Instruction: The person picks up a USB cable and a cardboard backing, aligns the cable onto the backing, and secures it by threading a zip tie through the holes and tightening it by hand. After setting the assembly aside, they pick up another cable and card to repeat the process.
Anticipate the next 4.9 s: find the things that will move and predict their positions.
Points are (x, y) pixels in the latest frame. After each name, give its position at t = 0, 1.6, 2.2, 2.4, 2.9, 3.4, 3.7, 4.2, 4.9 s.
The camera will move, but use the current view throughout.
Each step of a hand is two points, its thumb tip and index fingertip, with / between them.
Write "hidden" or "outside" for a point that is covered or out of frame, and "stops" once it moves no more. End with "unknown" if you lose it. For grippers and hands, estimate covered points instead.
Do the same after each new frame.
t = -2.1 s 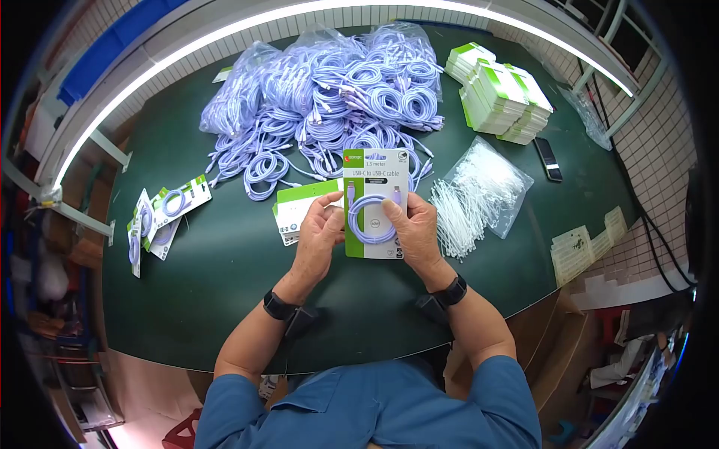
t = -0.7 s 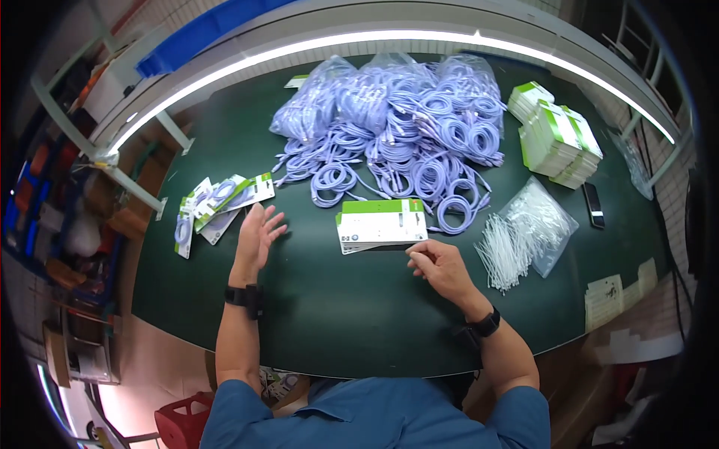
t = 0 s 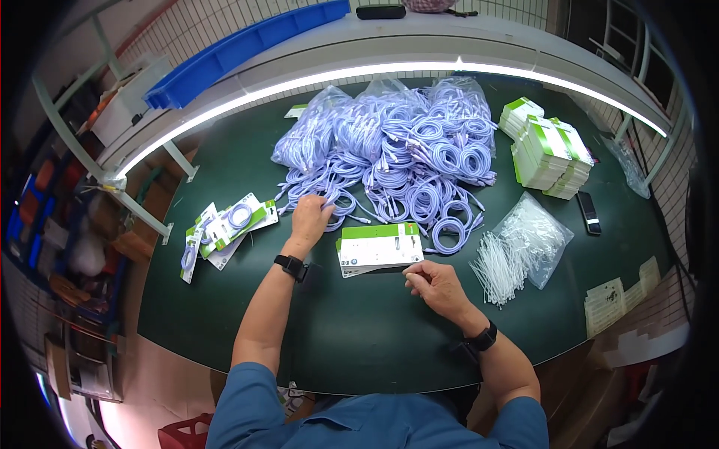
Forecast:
coiled purple USB cable: (336, 203) (407, 273) (419, 253) (410, 260) (392, 266) (385, 259) (390, 267) (381, 268) (408, 287)
left hand: (331, 205)/(323, 205) (402, 266)/(410, 262) (393, 254)/(404, 244) (383, 251)/(399, 240) (373, 242)/(386, 241) (367, 232)/(377, 237) (387, 249)/(392, 247) (393, 260)/(389, 254) (408, 283)/(417, 276)
right hand: (410, 275)/(407, 274) (424, 271)/(414, 259) (445, 248)/(426, 252) (438, 251)/(417, 257) (408, 252)/(396, 274) (410, 248)/(394, 268) (397, 261)/(389, 277) (389, 273)/(394, 274) (414, 291)/(418, 293)

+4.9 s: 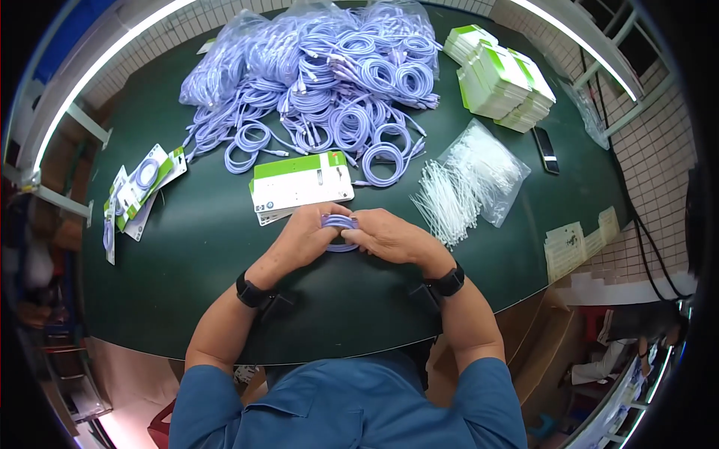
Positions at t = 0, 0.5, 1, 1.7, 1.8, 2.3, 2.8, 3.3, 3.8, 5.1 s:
coiled purple USB cable: (339, 232) (343, 226) (340, 228) (316, 225) (318, 223) (314, 230) (316, 229) (319, 184) (347, 195) (335, 215)
left hand: (339, 227)/(349, 218) (342, 223)/(347, 205) (341, 221)/(350, 204) (308, 210)/(319, 201) (310, 209)/(321, 201) (307, 214)/(308, 217) (316, 227)/(317, 220) (313, 195)/(307, 157) (353, 212)/(358, 175) (336, 249)/(360, 242)
right hand: (346, 238)/(352, 239) (350, 227)/(356, 234) (350, 224)/(349, 230) (329, 227)/(328, 236) (330, 227)/(330, 236) (326, 234)/(328, 239) (323, 235)/(327, 237) (327, 189)/(324, 201) (338, 190)/(340, 185) (352, 213)/(347, 193)

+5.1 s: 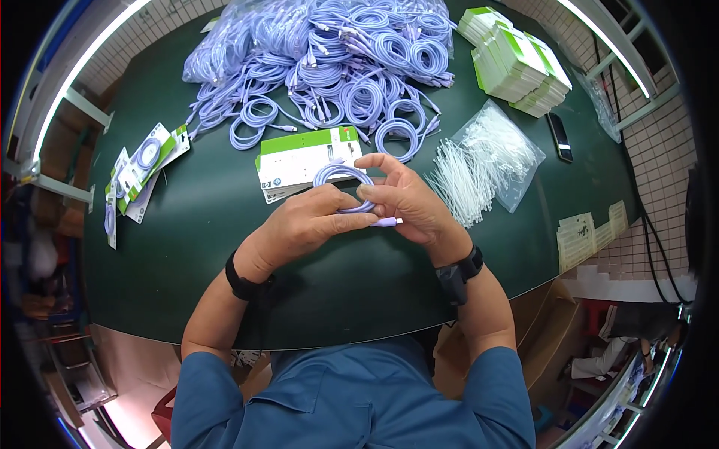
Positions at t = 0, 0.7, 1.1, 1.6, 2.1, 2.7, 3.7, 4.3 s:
coiled purple USB cable: (344, 189) (338, 181) (346, 183) (351, 218) (351, 192) (376, 152) (357, 175) (369, 163)
green and white backing card: (310, 157) (310, 157) (310, 157) (310, 157) (310, 157) (318, 156) (342, 214) (343, 213)
left hand: (345, 226)/(371, 218) (346, 208)/(358, 194) (346, 212)/(347, 205) (339, 253)/(347, 249) (332, 227)/(338, 223) (317, 190)/(314, 131) (331, 223)/(337, 214) (338, 250)/(337, 240)
right hand: (363, 187)/(356, 166) (364, 211)/(368, 195) (363, 194)/(366, 173) (369, 256)/(366, 236) (361, 224)/(362, 215) (376, 186)/(378, 176) (361, 209)/(359, 200) (361, 199)/(361, 190)

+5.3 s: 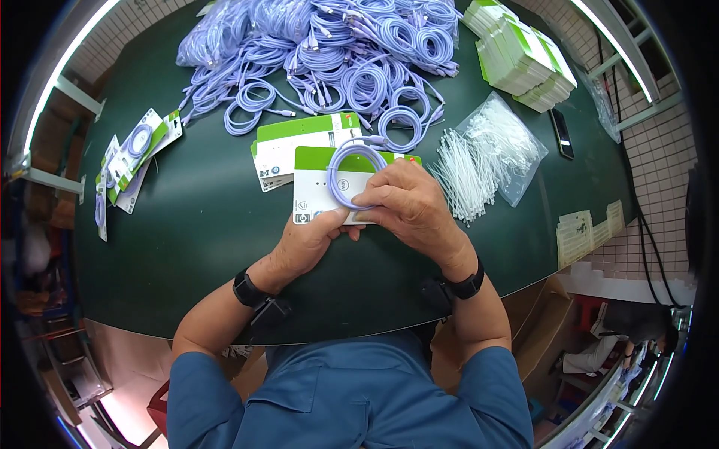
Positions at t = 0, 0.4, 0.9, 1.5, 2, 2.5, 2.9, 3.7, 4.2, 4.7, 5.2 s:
coiled purple USB cable: (358, 176) (351, 177) (350, 182) (340, 187) (340, 190) (333, 186) (317, 174) (324, 180) (357, 249) (420, 301) (423, 303)
green and white backing card: (357, 186) (345, 186) (336, 185) (334, 192) (334, 195) (333, 187) (327, 178) (336, 184) (356, 239) (380, 284) (376, 287)
white zip tie: hidden hidden hidden hidden hidden hidden hidden (442, 165) (456, 145) (406, 188) (375, 198)
left hand: (343, 206)/(356, 190) (342, 182)/(350, 181) (321, 175)/(340, 187) (339, 189)/(338, 189) (338, 193)/(336, 184) (323, 191)/(324, 169) (310, 173)/(307, 159) (318, 181)/(315, 167) (345, 237)/(354, 217) (353, 285)/(377, 273) (353, 285)/(378, 273)
right hand: (363, 217)/(363, 201) (359, 219)/(356, 202) (354, 219)/(348, 204) (345, 225)/(340, 210) (345, 225)/(342, 212) (342, 221)/(337, 203) (437, 173)/(446, 171) (447, 168)/(449, 169) (457, 144)/(453, 141) (404, 178)/(396, 166) (378, 212)/(372, 193)

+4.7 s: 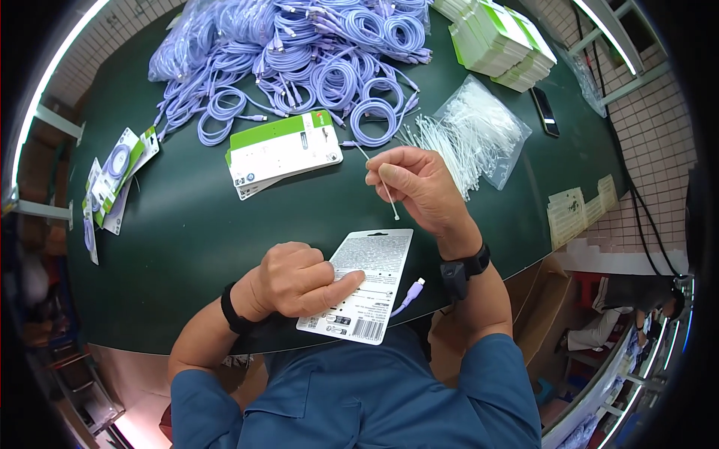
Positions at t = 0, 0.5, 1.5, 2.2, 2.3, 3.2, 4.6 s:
coiled purple USB cable: (407, 299) (409, 301) (406, 299) (414, 314) (414, 314) (413, 310) (329, 204)
green and white backing card: (362, 285) (359, 288) (357, 285) (360, 300) (360, 299) (359, 297) (331, 196)
white zip tie: (382, 183) (351, 196) (359, 172) (366, 239) (366, 238) (366, 249) (316, 247)
left hand: (337, 287)/(359, 274) (337, 288)/(359, 274) (335, 283)/(358, 270) (339, 298)/(360, 284) (339, 297)/(360, 284) (338, 293)/(360, 280) (325, 216)/(324, 197)
right hand: (379, 173)/(369, 161) (355, 211)/(347, 192) (365, 181)/(361, 176) (354, 252)/(351, 240) (353, 251)/(351, 240) (354, 258)/(349, 252) (392, 163)/(397, 143)

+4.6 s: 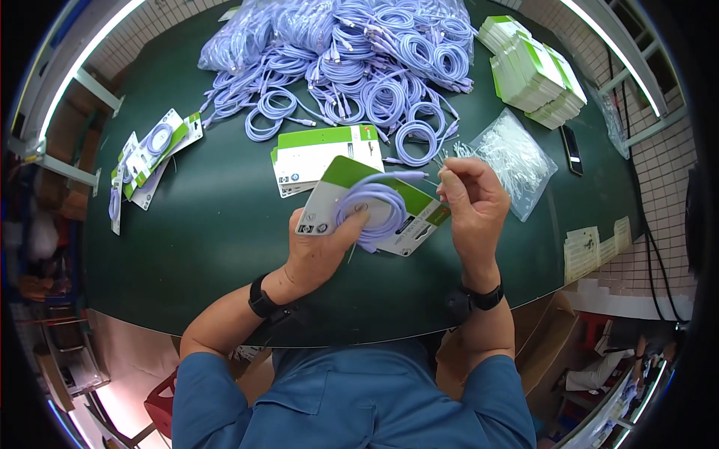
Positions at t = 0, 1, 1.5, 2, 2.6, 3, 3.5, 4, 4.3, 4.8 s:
coiled purple USB cable: (371, 213) (371, 166) (372, 168) (371, 168) (375, 169) (383, 174) (382, 166) stops
green and white backing card: (373, 207) (376, 166) (379, 166) (379, 168) (383, 170) (382, 170) (384, 165) stops
white zip tie: (353, 251) hidden hidden (367, 213) (375, 214) (368, 219) (373, 237) (378, 241) (378, 238) (391, 229)
left hand: (365, 224)/(367, 206) (365, 166)/(362, 167) (368, 169)/(365, 166) (368, 171)/(364, 164) (371, 175)/(368, 168) (367, 177)/(365, 167) (367, 174)/(359, 159) (364, 174)/(357, 159) (364, 172)/(363, 159) (367, 176)/(368, 165)
right hand: (433, 183)/(439, 165) (375, 226)/(371, 224) (386, 209)/(382, 203) (375, 216)/(376, 211) (381, 207)/(378, 198) (379, 212)/(372, 200) (376, 220)/(375, 215) (367, 228)/(376, 226) (366, 235)/(375, 236) (376, 223)/(394, 219)

